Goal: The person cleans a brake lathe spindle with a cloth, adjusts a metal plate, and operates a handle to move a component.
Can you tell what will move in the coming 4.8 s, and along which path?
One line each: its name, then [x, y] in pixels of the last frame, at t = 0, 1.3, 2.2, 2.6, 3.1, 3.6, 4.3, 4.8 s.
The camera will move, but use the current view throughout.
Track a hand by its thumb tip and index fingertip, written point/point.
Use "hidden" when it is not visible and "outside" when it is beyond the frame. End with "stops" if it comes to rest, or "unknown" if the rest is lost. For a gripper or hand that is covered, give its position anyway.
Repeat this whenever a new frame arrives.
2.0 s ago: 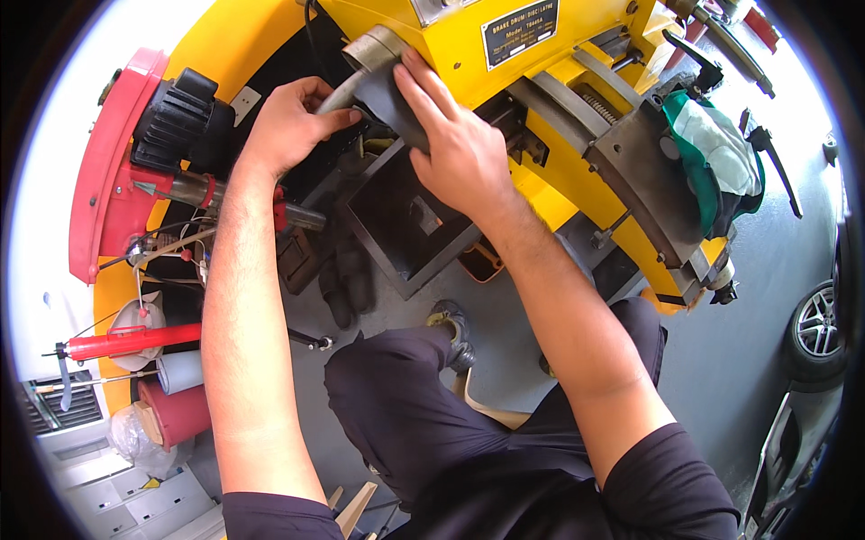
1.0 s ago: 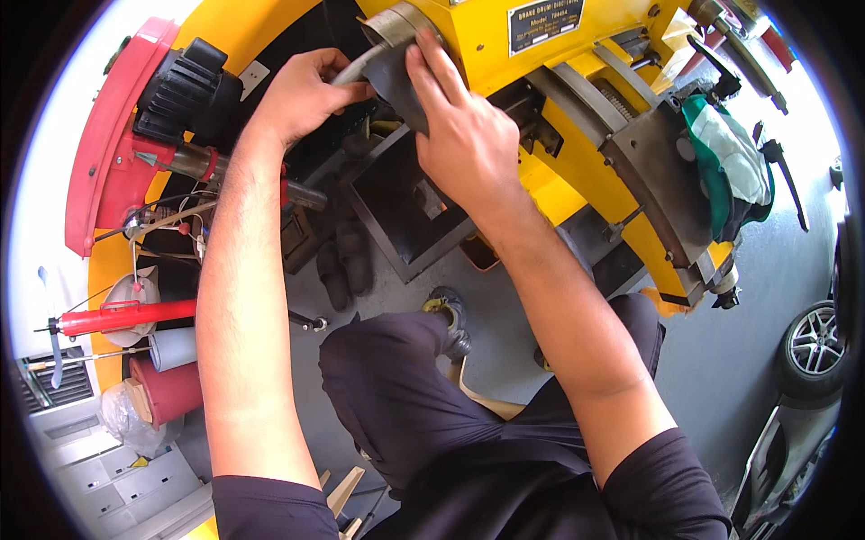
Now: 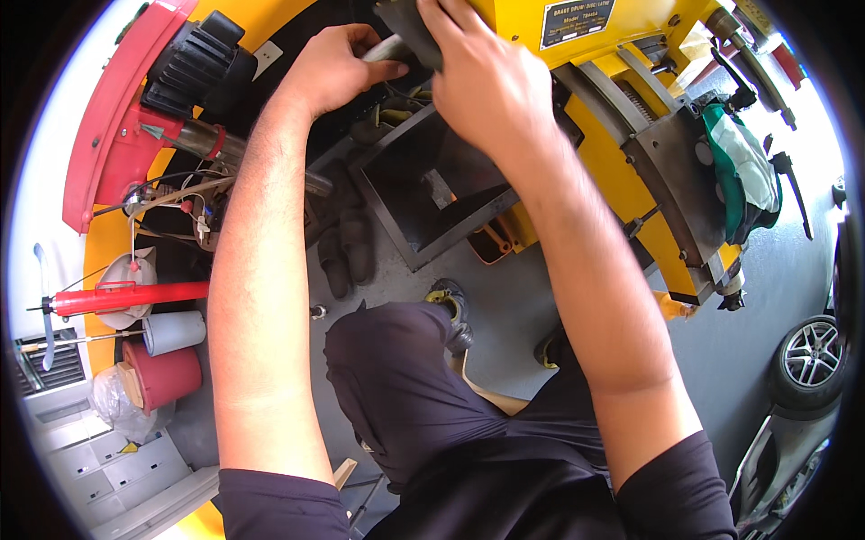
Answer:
dark gray abrasive cloth sheet: [408, 30] [438, 79] [423, 53] [423, 45] [432, 87] [432, 66] [413, 53] [421, 67]
left hand: [402, 71]/[382, 53] [400, 75]/[379, 55] [393, 66]/[373, 54] [397, 69]/[379, 57] [377, 70]/[371, 60] [445, 30]/[391, 29] [409, 7]/[378, 11] [440, 15]/[427, 1]
right hand: [453, 56]/outside [488, 135]/[462, 54] [463, 80]/[453, 15] [466, 74]/[453, 7] [475, 122]/[461, 60] [449, 93]/[459, 34] [457, 61]/[430, 62] [459, 56]/[429, 46]

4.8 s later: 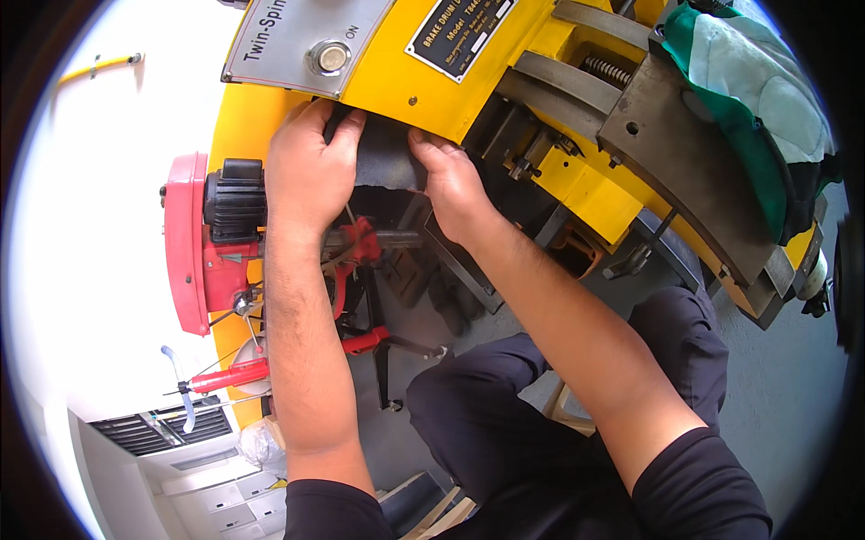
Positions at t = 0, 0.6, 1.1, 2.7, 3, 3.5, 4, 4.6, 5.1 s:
dark gray abrasive cloth sheet: [384, 155] [385, 154] [361, 150] [379, 153] [373, 155] [360, 149] [383, 160] [389, 155] [344, 165]
left hand: [357, 111]/[346, 97] [357, 108]/[348, 97] [335, 101]/[326, 97] [356, 108]/[343, 101] [350, 111]/[338, 99] [335, 104]/[325, 98] [369, 125]/[351, 121] [373, 115]/[356, 111] [320, 119]/[303, 127]
right hand: [413, 123]/[392, 121] [406, 124]/[387, 126] [389, 124]/[372, 118] [392, 128]/[387, 109] [388, 125]/[380, 112] [381, 131]/[367, 125] [398, 138]/[389, 151] [401, 126]/[390, 125] [364, 159]/[366, 167]

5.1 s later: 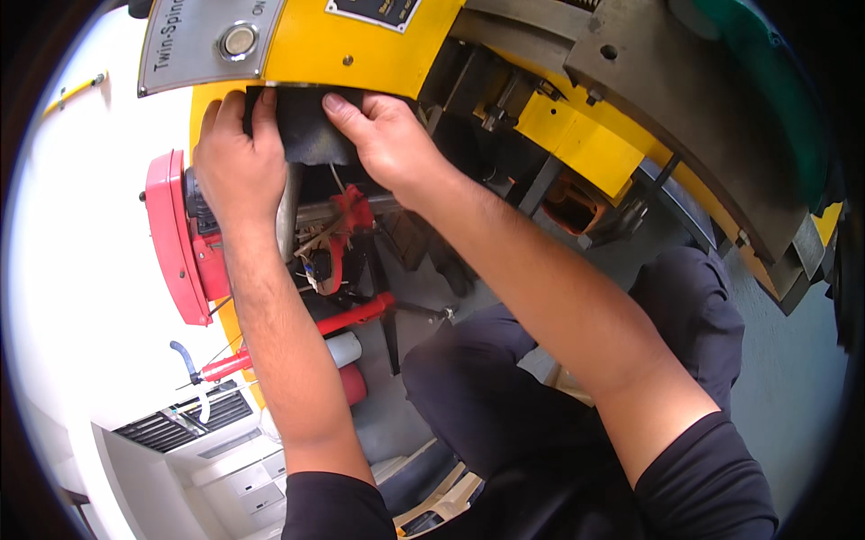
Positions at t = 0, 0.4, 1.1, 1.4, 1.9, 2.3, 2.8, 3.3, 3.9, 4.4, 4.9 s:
dark gray abrasive cloth sheet: [308, 130] [354, 114] [344, 110] [364, 107] [377, 96] [382, 108] [359, 108] [364, 115] [360, 115] [342, 113] [367, 110]
left hand: [272, 88]/[258, 98] [315, 69]/[289, 82] [307, 65]/[296, 64] [317, 65]/[307, 64] [330, 62]/[324, 57] [333, 66]/[325, 62] [314, 69]/[304, 64] [324, 74]/[320, 77] [316, 70]/[311, 71] [294, 76]/[292, 81] [336, 67]/[324, 73]
right hand: [330, 121]/[338, 129] [358, 77]/[353, 71] [368, 75]/[364, 67] [382, 83]/[386, 84] [394, 67]/[401, 65] [395, 73]/[396, 75] [378, 76]/[379, 83] [378, 79]/[387, 85] [374, 77]/[380, 77] [365, 84]/[372, 91] [378, 71]/[376, 73]

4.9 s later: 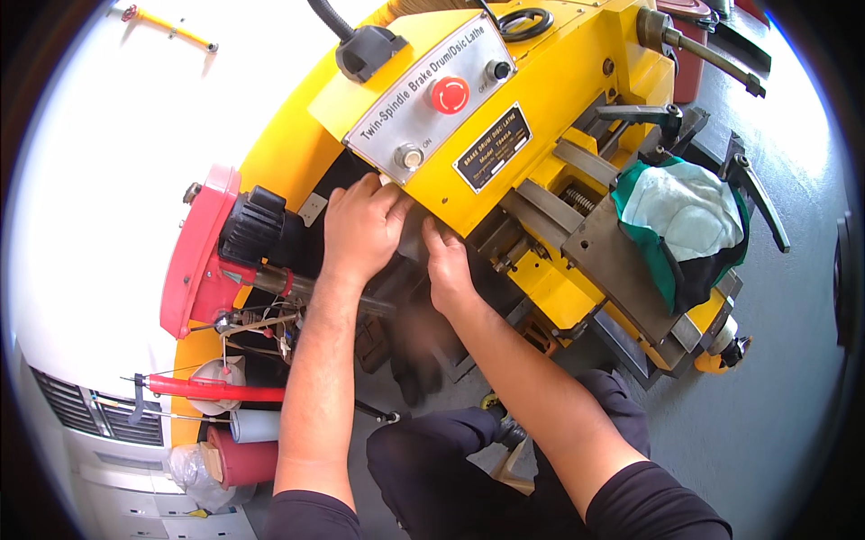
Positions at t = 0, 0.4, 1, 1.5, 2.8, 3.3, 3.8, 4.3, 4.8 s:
dark gray abrasive cloth sheet: [412, 236] [390, 231] [395, 230] [400, 231] [391, 226] [386, 224] [400, 259] [386, 223] [379, 219]
left hand: [410, 200]/[398, 199] [382, 193]/[365, 190] [387, 188]/[372, 184] [395, 196]/[385, 185] [379, 183]/[364, 180] [384, 186]/[366, 183] [393, 239]/[370, 237] [398, 202]/[357, 185] [389, 193]/[347, 167]
right hand: [429, 212]/[419, 209] [408, 212]/[402, 210] [413, 213]/[409, 208] [417, 209]/[409, 205] [404, 210]/[395, 225] [406, 208]/[401, 209] [413, 233]/[401, 243] [414, 204]/[410, 204] [402, 201]/[399, 203]

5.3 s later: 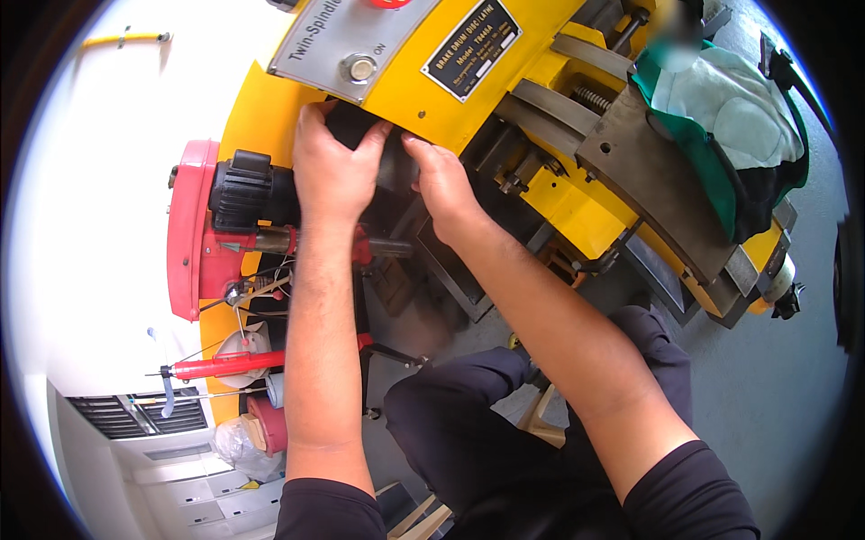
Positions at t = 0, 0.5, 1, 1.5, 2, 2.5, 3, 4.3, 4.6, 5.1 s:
dark gray abrasive cloth sheet: [381, 148] [393, 150] [370, 154] [391, 159] [396, 159] [370, 155] [359, 162] [366, 157] stops
left hand: [387, 121]/[336, 105] [393, 125]/[348, 105] [377, 121]/[335, 112] [397, 130]/[355, 111] [390, 124]/[357, 107] [376, 124]/[341, 111] [364, 127]/[332, 113] [378, 125]/[346, 116] [365, 126]/[340, 125] [375, 125]/[340, 123]
right hand: [407, 135]/[397, 134] [411, 138]/[401, 158] [396, 138]/[382, 159] [411, 142]/[397, 164] [408, 144]/[391, 154] [389, 154]/[381, 170] [380, 152]/[367, 159] [393, 147]/[383, 170] [388, 149]/[376, 169] [388, 146]/[378, 164]

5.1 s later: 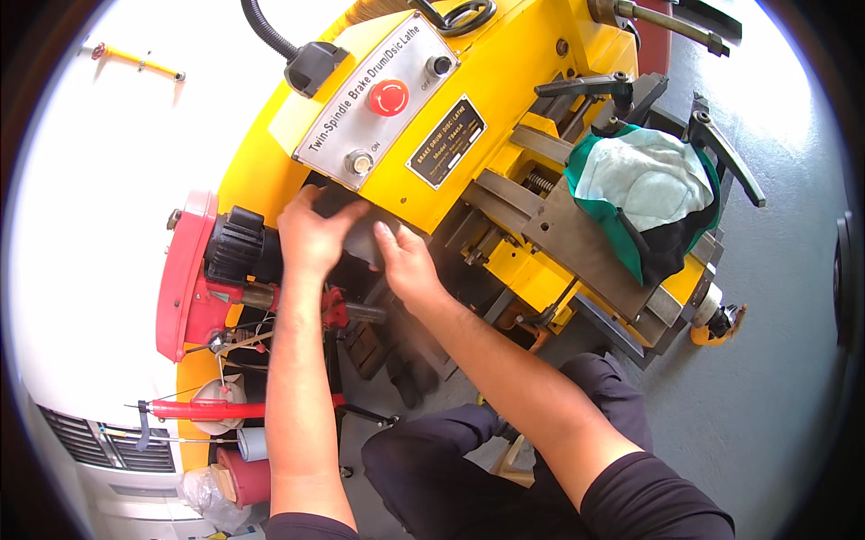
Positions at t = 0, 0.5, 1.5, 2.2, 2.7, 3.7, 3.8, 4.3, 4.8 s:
dark gray abrasive cloth sheet: [357, 229] [380, 236] [364, 248] [348, 227] [360, 242] [355, 232] [380, 234] [375, 230] [386, 231]
black handwheel with crank handle: [466, 16] [466, 16] [466, 16] [466, 16] [466, 16] [466, 16] [466, 16] outside outside
left hand: [369, 205]/[340, 199] [382, 211]/[348, 198] [367, 227]/[336, 197] [364, 200]/[342, 190] [354, 214]/[336, 185] [349, 211]/[338, 196] [369, 214]/[344, 188] [369, 213]/[350, 196] [377, 209]/[356, 183]
right hand: [377, 222]/[368, 237] [393, 225]/[384, 243] [380, 240]/[375, 258] [378, 219]/[371, 233] [373, 236]/[365, 242] [439, 245]/[460, 206] [466, 51]/[468, 20] [471, 33]/outside [518, 10]/outside

